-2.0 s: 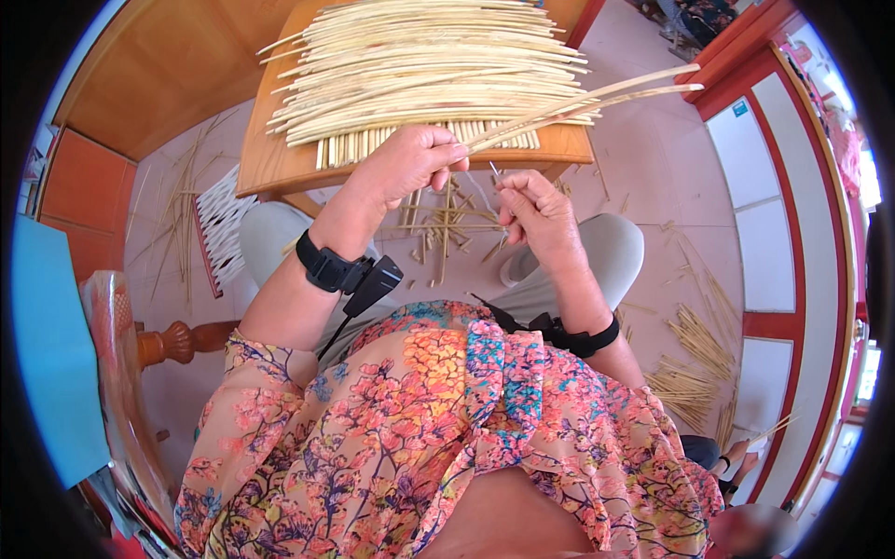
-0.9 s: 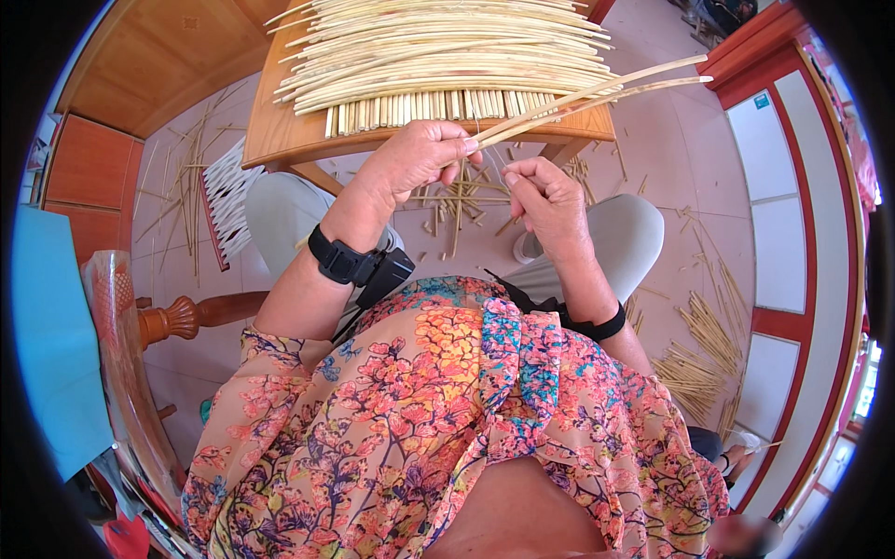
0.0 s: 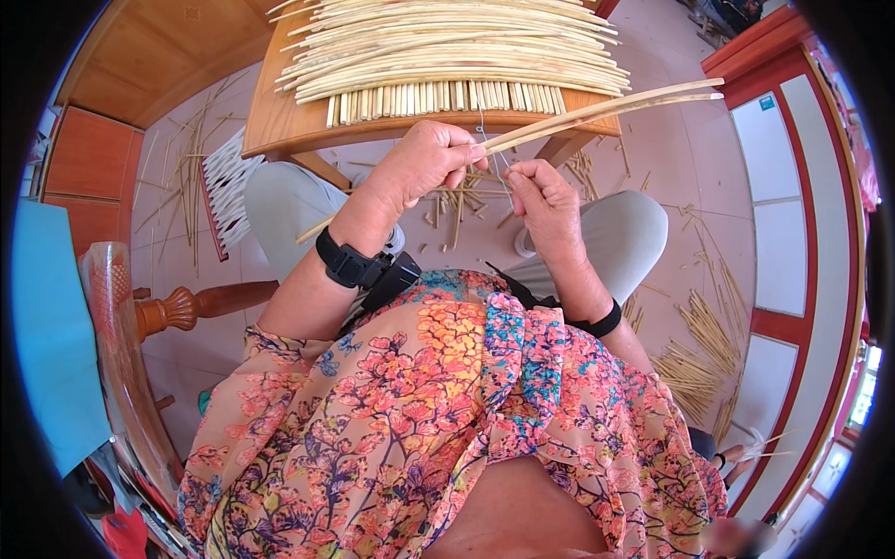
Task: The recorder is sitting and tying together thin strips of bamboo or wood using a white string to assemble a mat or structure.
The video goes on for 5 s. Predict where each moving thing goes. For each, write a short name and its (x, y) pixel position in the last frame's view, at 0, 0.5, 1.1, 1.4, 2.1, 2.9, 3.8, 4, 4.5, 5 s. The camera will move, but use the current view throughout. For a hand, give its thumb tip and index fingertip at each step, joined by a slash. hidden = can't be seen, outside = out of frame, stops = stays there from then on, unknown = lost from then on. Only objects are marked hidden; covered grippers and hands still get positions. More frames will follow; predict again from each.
pair of thin bamboo strips: (489, 145) (492, 149) (501, 155) (510, 156) (514, 151) (514, 149) (498, 159) (489, 166) (472, 165) (470, 97)
white string: (496, 170) (498, 174) (503, 186) (509, 191) (501, 186) (513, 189) (514, 190) (514, 195) (505, 155) (628, 131)
metal needle: (510, 159) (510, 163) (515, 163) (521, 159) (516, 156) (524, 145) hidden hidden hidden (711, 170)
left hand: (481, 150)/(482, 166) (481, 149)/(481, 167) (493, 159)/(484, 168) (508, 154)/(494, 164) (505, 146)/(506, 144) (514, 148)/(515, 138) (514, 153)/(508, 151) (520, 161)/(514, 153) (512, 163)/(505, 162) (499, 93)/(496, 85)
right hand: (513, 173)/(509, 178) (509, 174)/(506, 178) (515, 172)/(511, 177) (526, 158)/(521, 164) (522, 162)/(515, 162) (530, 135)/(530, 139) (558, 151)/(564, 134) (534, 159)/(533, 147) (534, 104)/(539, 105) (789, 164)/(767, 153)

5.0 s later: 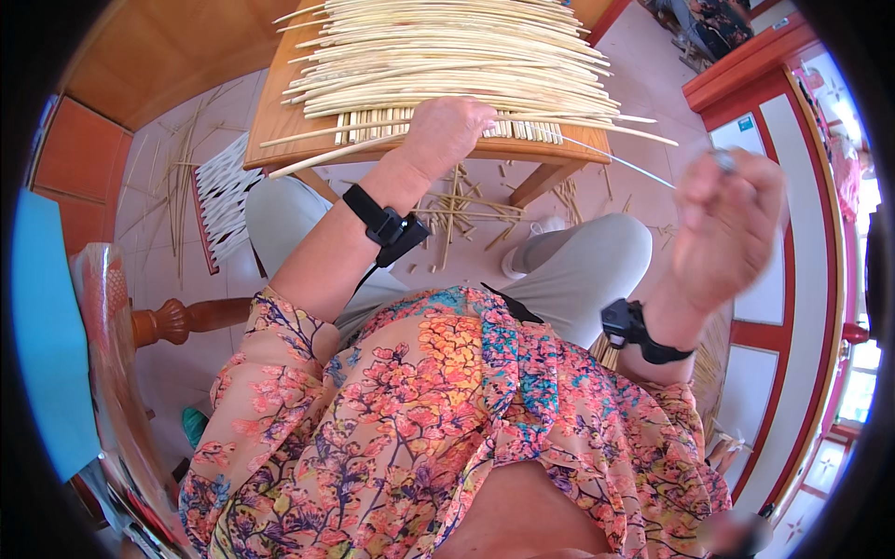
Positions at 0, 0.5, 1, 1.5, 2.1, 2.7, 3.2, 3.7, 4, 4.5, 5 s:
pair of thin bamboo strips: (461, 123) (455, 113) (445, 105) (450, 106) (465, 112) (470, 109) (475, 98) (443, 175) stops
white string: (615, 159) (640, 181) (592, 174) (599, 178) (587, 187) (595, 196) (586, 203) (569, 151) (550, 188) (566, 215) (553, 223)
metal needle: (685, 190) (727, 234) (708, 249) (702, 247) (687, 256) (687, 275) (676, 280) (682, 105) (666, 107) (660, 128) (647, 120)
left hand: (491, 120)/(487, 113) (470, 110)/(466, 109) (456, 120)/(461, 115) (454, 118)/(458, 115) (458, 123)/(455, 112) (458, 118)/(462, 106) (466, 117)/(462, 89) (447, 47)/(431, 18) outside (422, 9)/outside (421, 3)/outside
right hand: (754, 181)/(734, 173) (795, 253)/(787, 227) (754, 249)/(756, 243) (743, 234)/(746, 226) (723, 234)/(725, 231) (724, 259)/(728, 257) (707, 270)/(711, 271) (684, 108)/(685, 108) (661, 106)/(659, 107) (658, 127)/(656, 130) (644, 119)/(639, 123)

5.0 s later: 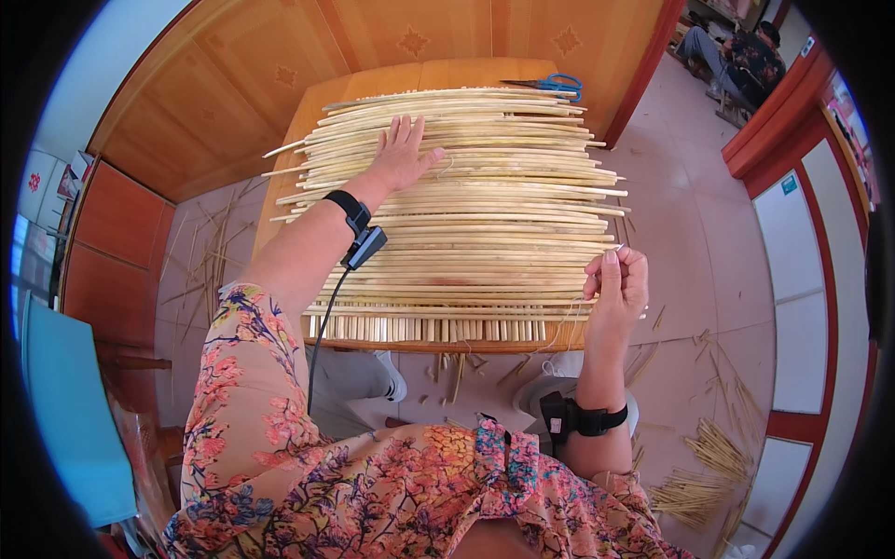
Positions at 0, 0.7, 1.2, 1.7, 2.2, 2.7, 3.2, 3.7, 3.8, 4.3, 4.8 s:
white string: (538, 345) (539, 333) (534, 342) (551, 325) (521, 355) (536, 394) (535, 404) (533, 398) (536, 394) (540, 393) (539, 386)
metal needle: (615, 250) (611, 234) (610, 238) (609, 230) hidden hidden hidden hidden hidden hidden hidden
left hand: (441, 149)/(418, 116) (452, 227)/(430, 188) (455, 229)/(432, 190) (446, 235)/(431, 191) (456, 291)/(454, 252) (462, 280)/(458, 245) (476, 280)/(477, 248) (464, 253)/(466, 220) (455, 228)/(459, 203) (439, 213)/(440, 201) (461, 221)/(447, 181)
right hand: (613, 249)/(609, 253) (607, 239)/(604, 242) (604, 242)/(602, 244) (603, 230)/(601, 233) (660, 333)/(662, 329) (635, 540)/(632, 529) outside/(614, 549) (648, 498)/(648, 493) (653, 485)/(655, 476) (658, 465)/(661, 452) (666, 437)/(668, 425)

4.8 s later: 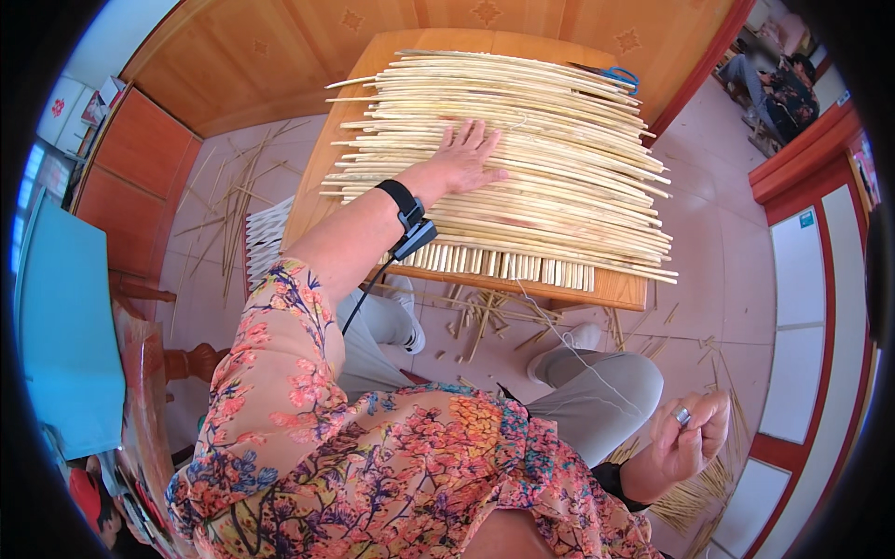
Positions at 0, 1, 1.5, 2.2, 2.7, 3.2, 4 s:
white string: (576, 352) (579, 318) (578, 317) (575, 291) (588, 286) (634, 326) (595, 305)
metal needle: hidden hidden hidden (653, 215) (670, 222) (706, 277) (683, 257)
left hand: (508, 169)/(498, 127) (511, 98)/(497, 67) (500, 102)/(489, 77) (516, 246)/(524, 228) (443, 322)/(459, 288) (448, 323)/(450, 309) (503, 358)/(497, 342)
right hand: (695, 430)/(695, 418) (697, 277)/(693, 281) (663, 235)/(658, 243) (648, 224)/(646, 223) (669, 229)/(659, 225) (715, 275)/(700, 271) (677, 258)/(674, 259)

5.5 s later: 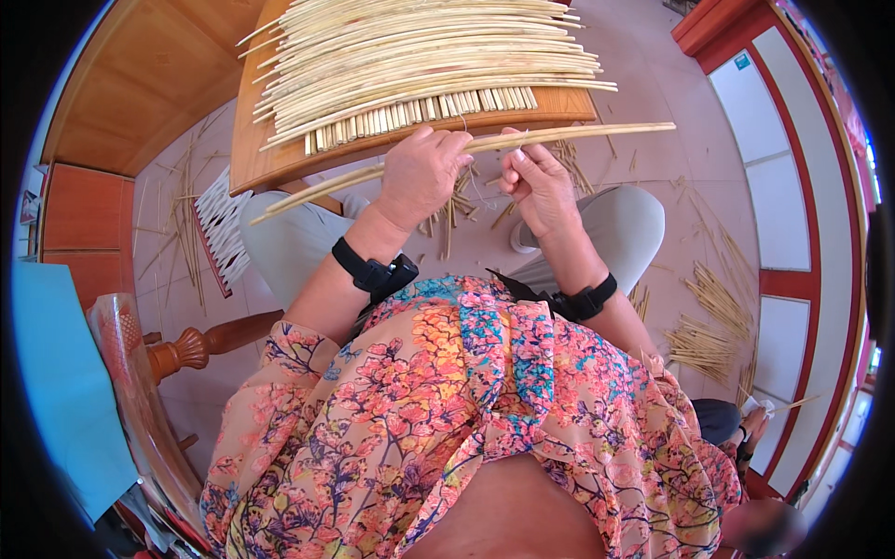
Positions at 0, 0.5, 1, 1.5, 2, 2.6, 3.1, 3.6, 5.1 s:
pair of thin bamboo strips: (459, 148) (470, 160) (478, 162) (475, 162) (460, 166) (440, 158) (469, 147) (477, 149) (476, 148)
white string: (478, 175) (470, 138) (471, 132) (477, 143) (474, 178) (473, 124) (483, 173) stops
left hand: (471, 155)/(465, 139) (480, 167)/(474, 152) (474, 161)/(476, 165) (474, 160)/(476, 163) (463, 162)/(467, 161) (476, 160)/(479, 144) (469, 156)/(481, 135) (475, 156)/(478, 145) (471, 150)/(469, 155)
right hand: (518, 149)/(509, 132) (516, 148)/(510, 142) (515, 150)/(510, 146) (516, 150)/(513, 151) (506, 148)/(500, 147) (513, 134)/(506, 134) stops

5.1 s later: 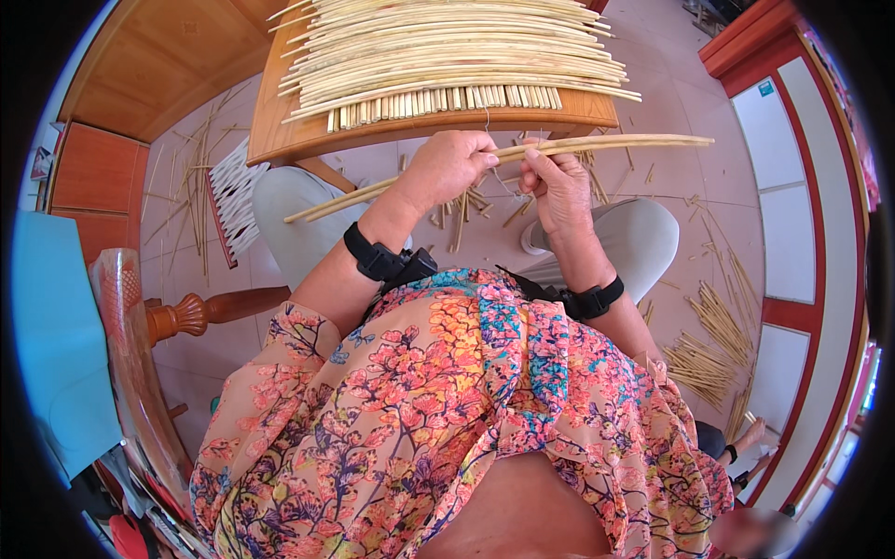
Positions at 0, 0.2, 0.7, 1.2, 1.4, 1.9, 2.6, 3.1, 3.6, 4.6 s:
pair of thin bamboo strips: (498, 155) (490, 142) (487, 131) (486, 130) (496, 139) (490, 144) (491, 150) (493, 144) (473, 132) (482, 138)
white string: (505, 184) (503, 180) (504, 178) (502, 176) (503, 173) (503, 179) (508, 178) (504, 178) (486, 160) (499, 155)
metal needle: (527, 148) (524, 160) (542, 161) (524, 160) (524, 147) (540, 139) (549, 135) (526, 145) (493, 154) (503, 169)
left hand: (493, 156)/(490, 162) (486, 146)/(482, 153) (479, 130)/(477, 142) (479, 133)/(479, 144) (486, 140)/(487, 149) (491, 147)/(506, 135) (499, 149)/(498, 134) (491, 147)/(487, 152) (470, 132)/(475, 147) (475, 140)/(479, 154)
right hand: (535, 148)/(532, 142) (531, 154)/(529, 149) (545, 154)/(542, 160) (533, 152)/(534, 156) (531, 142)/(536, 148) (535, 137)/(545, 144) (539, 137)/(550, 147) (534, 137)/(540, 144) (505, 165)/(503, 170) (505, 172)/(504, 176)

